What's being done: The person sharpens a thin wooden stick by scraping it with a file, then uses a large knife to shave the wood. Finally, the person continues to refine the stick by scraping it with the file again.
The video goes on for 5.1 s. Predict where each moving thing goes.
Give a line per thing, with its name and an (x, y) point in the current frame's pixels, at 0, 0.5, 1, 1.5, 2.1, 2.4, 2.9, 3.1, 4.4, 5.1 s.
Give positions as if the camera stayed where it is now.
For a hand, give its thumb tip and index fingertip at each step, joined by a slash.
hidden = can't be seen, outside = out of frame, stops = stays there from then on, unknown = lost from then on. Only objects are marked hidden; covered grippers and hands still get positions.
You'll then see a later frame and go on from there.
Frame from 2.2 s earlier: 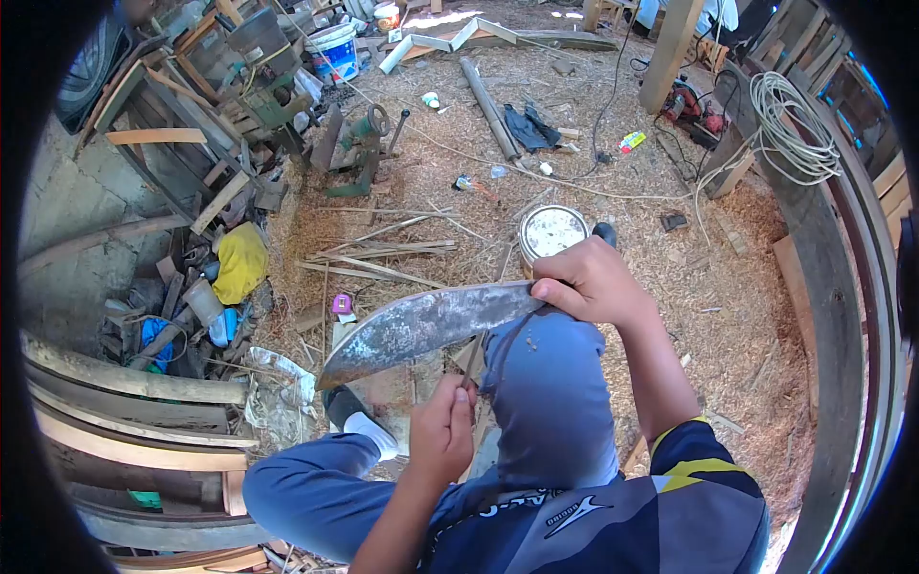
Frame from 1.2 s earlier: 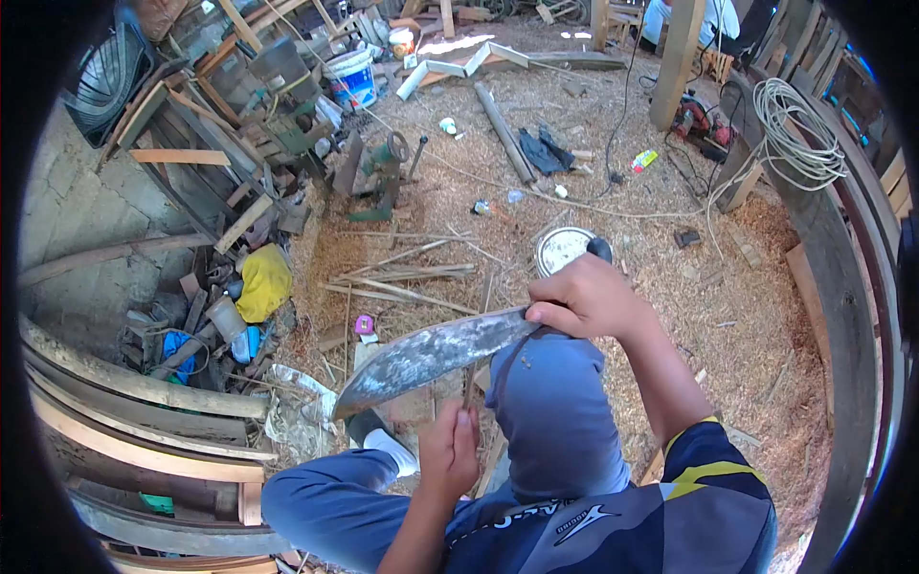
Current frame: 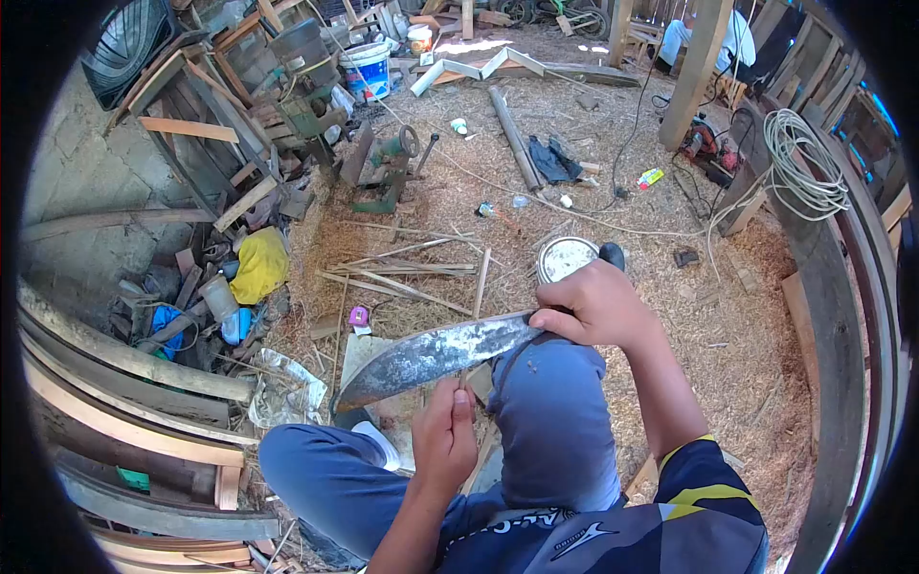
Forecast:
large knife with black handle: (462, 346) (451, 352) (451, 350) (452, 352) (432, 359) (438, 357) (462, 330) (434, 343) (470, 321) (484, 306)
thin wooden stick: (464, 376) (465, 367) (464, 370) (449, 405) (449, 324) (446, 380) (462, 377) (453, 366) (459, 385) (459, 403)
left hand: (462, 390)/(468, 401) (466, 378)/(473, 393) (459, 381)/(468, 405) (450, 415)/(457, 428) (456, 375)/(466, 380) (453, 393)/(454, 391) (454, 398)/(469, 403) (448, 374)/(465, 382) (458, 403)/(463, 408) (456, 421)/(459, 425)
right hand: (530, 327)/(562, 315) (519, 330)/(553, 315) (521, 327)/(556, 313) (520, 328)/(553, 313) (498, 335)/(533, 321) (504, 331)/(535, 318) (532, 321)/(557, 316) (507, 331)/(536, 321) (544, 318)/(565, 313) (558, 314)/(575, 312)

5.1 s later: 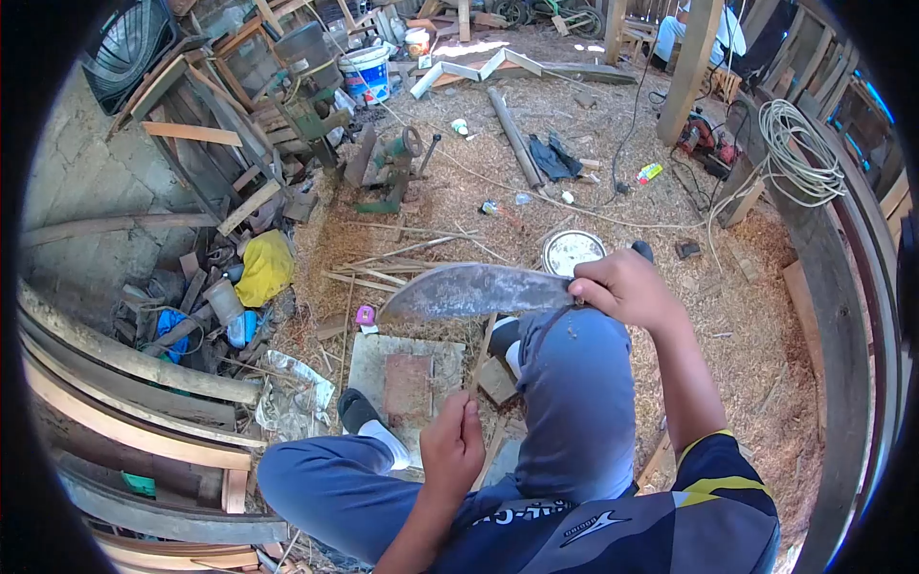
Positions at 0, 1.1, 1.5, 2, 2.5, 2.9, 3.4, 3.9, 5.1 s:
large knife with black handle: (495, 290) (476, 300) (430, 334) (436, 338) (461, 309) (412, 345) (442, 318) (444, 311) (340, 235)
thin wooden stick: (472, 387) (461, 380) (450, 360) (451, 366) (457, 372) (435, 364) (447, 373) (448, 387) (379, 367)
left hand: (470, 405)/(473, 410) (457, 392)/(469, 402) (445, 363)/(466, 376) (447, 380)/(461, 393) (454, 391)/(468, 396) (431, 363)/(451, 376) (443, 385)/(458, 403) (445, 399)/(458, 413) (373, 366)/(399, 368)
right hand: (568, 294)/(583, 294) (552, 298)/(571, 297) (502, 321)/(525, 310) (508, 314)/(534, 306) (533, 305)/(553, 301) (479, 328)/(509, 317) (512, 309)/(534, 306) (512, 308)/(533, 308) (350, 321)/(359, 297)

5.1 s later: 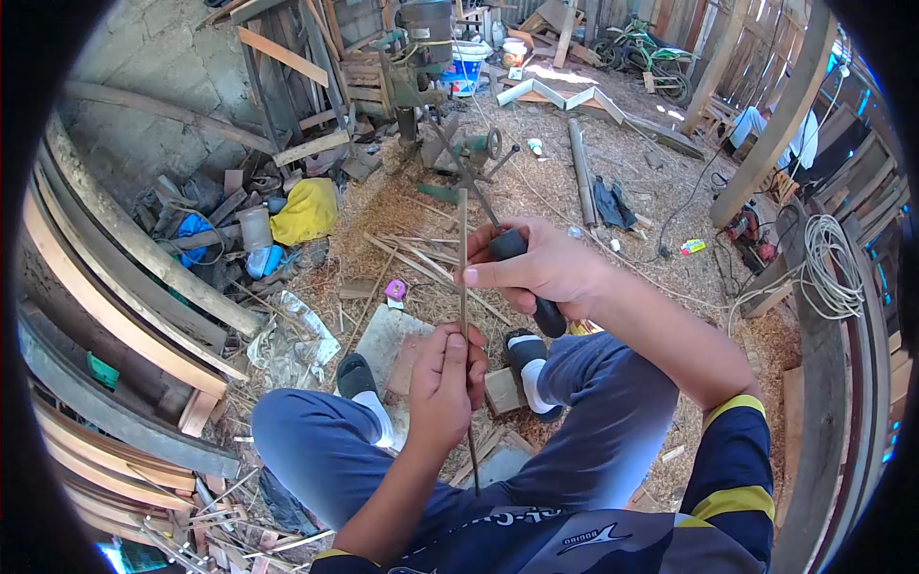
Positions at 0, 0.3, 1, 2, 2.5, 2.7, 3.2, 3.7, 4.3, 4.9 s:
large knife with black handle: (480, 198) (456, 172) (473, 151) (464, 163) (520, 145) (533, 141) (548, 163) (501, 209) (525, 250) (471, 373)
thin wooden stick: (465, 333) (450, 326) (454, 344) (452, 359) (461, 365) (462, 365) (455, 374) (384, 387) (367, 368) (376, 377)
left hand: (455, 330)/(477, 341) (447, 335)/(464, 340) (453, 350)/(471, 358) (441, 352)/(464, 344) (438, 368)/(437, 344) (462, 385)/(443, 351) (460, 394)/(440, 378) (400, 371)/(389, 368) (380, 361)/(379, 357) (379, 377)/(378, 374)
right hand: (466, 278)/(469, 261) (457, 273)/(469, 254) (458, 249)/(474, 234) (459, 251)/(466, 238) (498, 206)/(501, 214) (510, 204)/(513, 211) (524, 207)/(527, 214) (506, 258)/(512, 263) (551, 307)/(555, 306) (480, 407)/(484, 405)

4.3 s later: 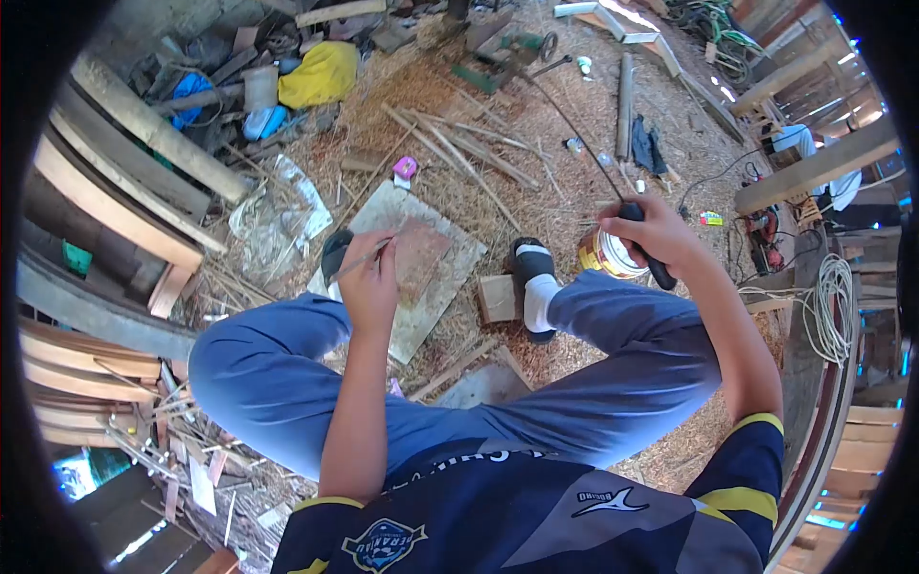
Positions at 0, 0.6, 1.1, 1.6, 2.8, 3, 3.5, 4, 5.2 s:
large knife with black handle: (592, 158) (490, 276) (436, 268) (420, 270) (390, 269) (383, 272) (379, 271) (390, 271) (403, 271)
thin wooden stick: (373, 250) (375, 260) (360, 266) (345, 265) (349, 259) (352, 257) (351, 260) (352, 261) (347, 266)
left hand: (391, 243)/(390, 238) (379, 261)/(378, 258) (359, 260)/(348, 245) (344, 265)/(341, 257) (345, 262)/(336, 256) (344, 261)/(338, 259) stops
right hand: (605, 227)/(605, 227) (494, 318)/(496, 315) (449, 322)/(458, 318) (434, 316)/(452, 314) (415, 307)/(424, 313) (414, 307)/(422, 316) (413, 304)/(425, 314) (422, 304)/(434, 316) (435, 303)/(448, 312)

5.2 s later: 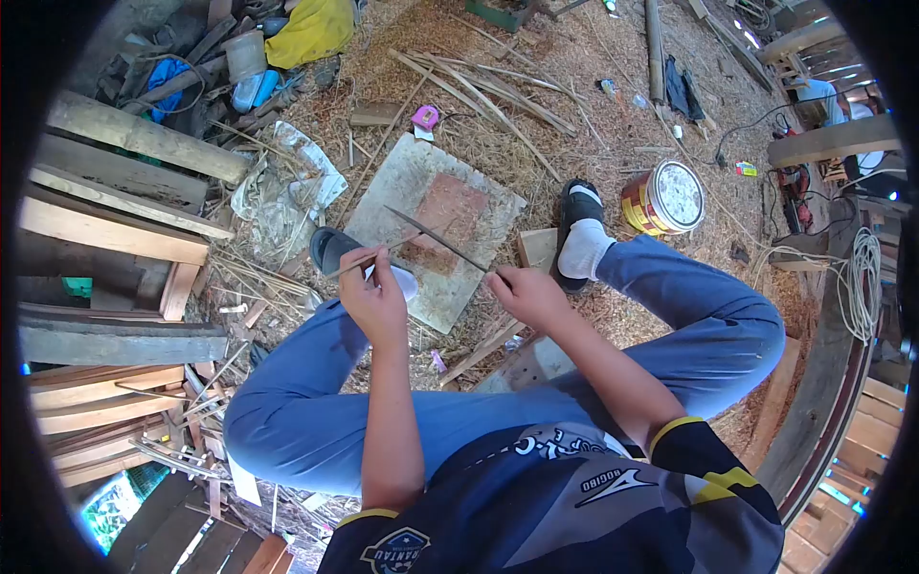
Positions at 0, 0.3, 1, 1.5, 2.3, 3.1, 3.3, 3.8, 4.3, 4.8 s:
large knife with black handle: (445, 244) (458, 244) (434, 249) (461, 242) (471, 243) (477, 243) (472, 244) (476, 241) (473, 242) (481, 242)
right hand: (488, 280)/(500, 287) (495, 276)/(508, 286) (483, 283)/(497, 290) (496, 275)/(506, 283) (509, 271)/(518, 278) stops

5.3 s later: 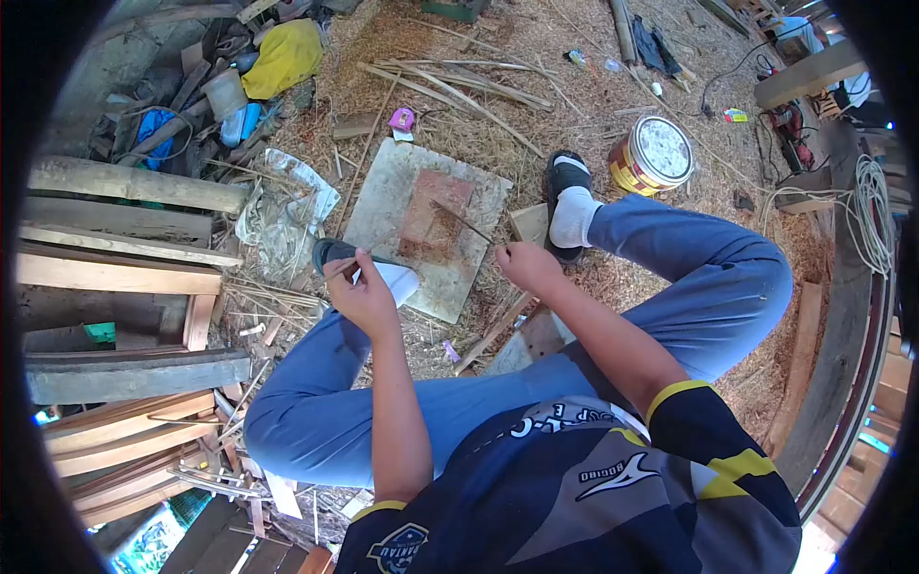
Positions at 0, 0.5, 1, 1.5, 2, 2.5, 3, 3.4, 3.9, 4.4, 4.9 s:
large knife with black handle: (471, 227) (470, 228) (468, 228) (468, 227) (462, 229) (415, 239) (424, 235) (417, 238) (427, 234) (434, 234) (437, 235)
right hand: (496, 252)/(507, 263) (498, 250)/(510, 258) (493, 252)/(505, 262) (497, 249)/(508, 257) (491, 249)/(503, 258) (460, 263)/(474, 272) (464, 260)/(474, 268) (463, 264)/(477, 272) (471, 259)/(487, 267) (476, 259)/(490, 269) (481, 258)/(494, 265)

